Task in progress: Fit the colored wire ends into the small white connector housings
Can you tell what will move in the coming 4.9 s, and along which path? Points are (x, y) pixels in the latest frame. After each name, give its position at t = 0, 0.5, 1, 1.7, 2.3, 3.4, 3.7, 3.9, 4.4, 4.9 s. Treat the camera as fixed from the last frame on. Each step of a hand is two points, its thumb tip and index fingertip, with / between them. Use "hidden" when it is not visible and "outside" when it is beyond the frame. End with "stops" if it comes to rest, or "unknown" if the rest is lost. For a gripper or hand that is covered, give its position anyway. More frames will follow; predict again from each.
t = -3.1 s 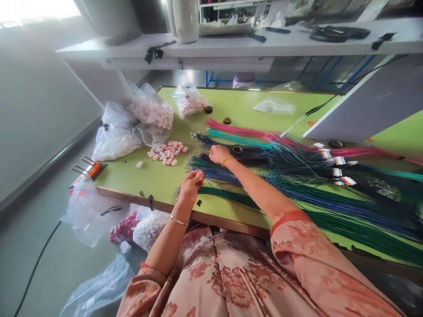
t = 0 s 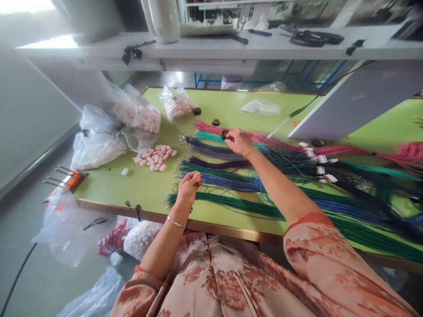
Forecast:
black tape roll: (225, 135) (234, 134) stops
dark navy wire: hidden hidden hidden (197, 155) (193, 146) (208, 175) stops
right hand: (226, 141)/(226, 139) (223, 145)/(221, 146) (212, 156)/(212, 156) (200, 157)/(199, 158) (194, 150)/(196, 150) (209, 178)/(211, 180) (210, 180)/(212, 181) (210, 179)/(212, 181) (210, 177)/(210, 180) (214, 154)/(211, 157)

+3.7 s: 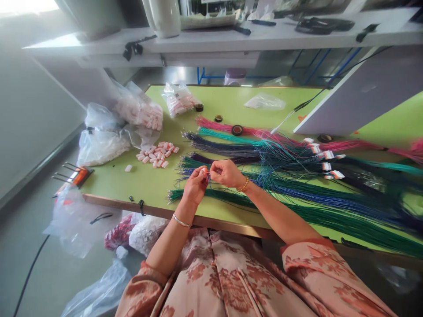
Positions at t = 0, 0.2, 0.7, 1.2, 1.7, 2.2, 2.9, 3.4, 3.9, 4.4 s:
teal wire: hidden hidden hidden hidden hidden (203, 131) (189, 127) (205, 157) (210, 164) (209, 167)
left hand: (206, 170)/(204, 168) (206, 170)/(204, 169) (207, 168)/(205, 168) (205, 164)/(203, 164) (205, 163)/(204, 164) (204, 164)/(204, 165) (204, 165)/(203, 165) (203, 162)/(201, 162) (206, 163)/(203, 162) (207, 165)/(205, 165)
right hand: (212, 175)/(213, 177) (212, 175)/(213, 177) (211, 173)/(211, 176) (215, 150)/(213, 153) (208, 140)/(207, 140) (204, 135)/(204, 136) (190, 129)/(190, 131) (206, 160)/(207, 161) (211, 167)/(212, 168) (210, 168)/(210, 171)

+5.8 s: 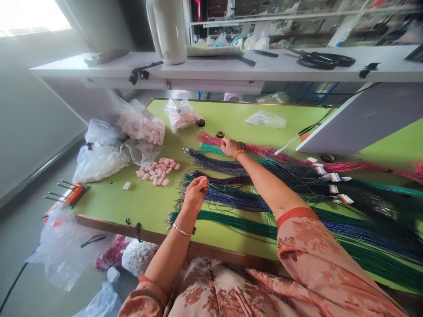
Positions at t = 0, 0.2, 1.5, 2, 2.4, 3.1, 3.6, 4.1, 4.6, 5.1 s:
white and orange connector housing: (205, 181) (206, 181) (214, 180) (216, 179) (216, 178) (213, 177) (214, 176) (215, 178) (216, 177) (209, 175)
pink wire: (222, 143) (212, 144) (219, 177) (220, 176) (220, 176) (224, 174) (221, 176) (220, 177) stops
left hand: (207, 179)/(205, 178) (208, 178)/(206, 178) (215, 177)/(212, 176) (218, 177)/(216, 176) (219, 177)/(216, 176) (214, 176)/(211, 173) (215, 177)/(213, 173) (217, 177)/(214, 175) (220, 176)/(217, 176) (212, 172)/(210, 171)
right hand: (224, 147)/(222, 147) (214, 146)/(213, 147) (222, 181)/(222, 181) (220, 181)/(221, 180) (221, 181)/(221, 180) (225, 177)/(227, 177) (223, 179)/(224, 179) (222, 180)/(222, 181) (220, 179)/(221, 181) (231, 136)/(229, 136)

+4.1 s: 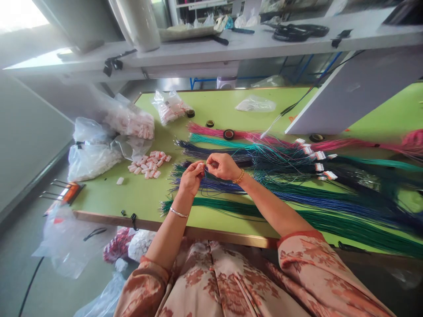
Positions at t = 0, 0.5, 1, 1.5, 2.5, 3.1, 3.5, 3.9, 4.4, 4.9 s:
pink wire: hidden hidden hidden (210, 129) (210, 120) (186, 139) (201, 156) (208, 160) (209, 163) (208, 164)
left hand: (204, 165)/(202, 163) (206, 164)/(204, 164) (199, 160)/(197, 160) (197, 160)/(197, 161) (198, 160)/(197, 161) (197, 161)/(197, 161) (201, 161)/(200, 161) (204, 162)/(203, 161) stops
right hand: (208, 167)/(209, 168) (208, 167)/(209, 169) (218, 124)/(217, 125) (212, 132)/(211, 132) (210, 119)/(211, 118) (189, 142)/(187, 142) (204, 157)/(203, 157) (210, 161)/(210, 161) (212, 163)/(211, 164) (210, 165)/(209, 166)

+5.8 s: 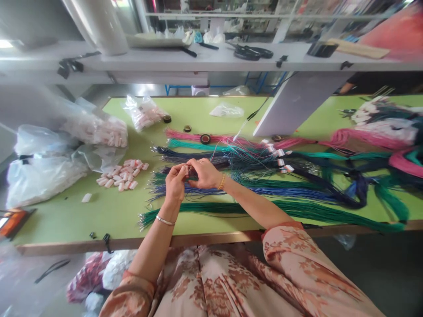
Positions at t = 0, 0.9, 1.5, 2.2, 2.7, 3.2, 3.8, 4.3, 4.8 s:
white and orange connector housing: (187, 167) (277, 143) hidden hidden hidden hidden hidden hidden hidden
white and orange connector housing: hidden hidden hidden (113, 188) (104, 202) (120, 208) (133, 222) (134, 215) (144, 211)
pink wire: (192, 168) (268, 146) hidden hidden hidden hidden hidden hidden hidden
green wire: hidden hidden hidden hidden hidden (154, 214) (153, 200) (140, 209) (150, 211)
left hand: (185, 166)/(185, 166) (180, 166)/(184, 166) (156, 162)/(170, 160) (123, 192)/(124, 186) (110, 200)/(111, 196) (129, 209)/(123, 201) (136, 228)/(138, 216) (130, 219)/(131, 208) (141, 214)/(144, 204)
right hand: (188, 181)/(187, 168) (277, 140)/(276, 142) (205, 193)/(203, 193) (179, 205)/(179, 205) (170, 205)/(169, 207) (157, 215)/(158, 217) (159, 207)/(160, 206) (141, 213)/(146, 212) (154, 214)/(159, 217)

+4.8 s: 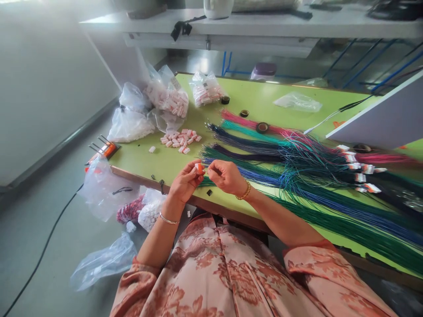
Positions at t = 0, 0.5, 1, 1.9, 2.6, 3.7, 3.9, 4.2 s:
white and orange connector housing: (199, 167) (202, 168) (203, 170) (200, 175) (203, 170) (212, 167) (211, 168) (213, 171)
green wire: (206, 169) (209, 170) (209, 172) (207, 178) (209, 175) (218, 174) stops
blue wire: hidden hidden hidden (221, 162) (207, 162) (217, 168) (216, 169) (216, 172)
left hand: (198, 168)/(199, 162) (202, 169)/(202, 164) (207, 170)/(205, 166) (202, 173)/(201, 170) (204, 170)/(203, 167) (214, 168)/(212, 166) stops
right hand: (209, 172)/(211, 177) (210, 173)/(213, 179) (210, 176)/(212, 181) (224, 163)/(223, 166) (209, 166)/(210, 167) (219, 174)/(219, 176) (218, 174)/(219, 176) (218, 178)/(220, 180)

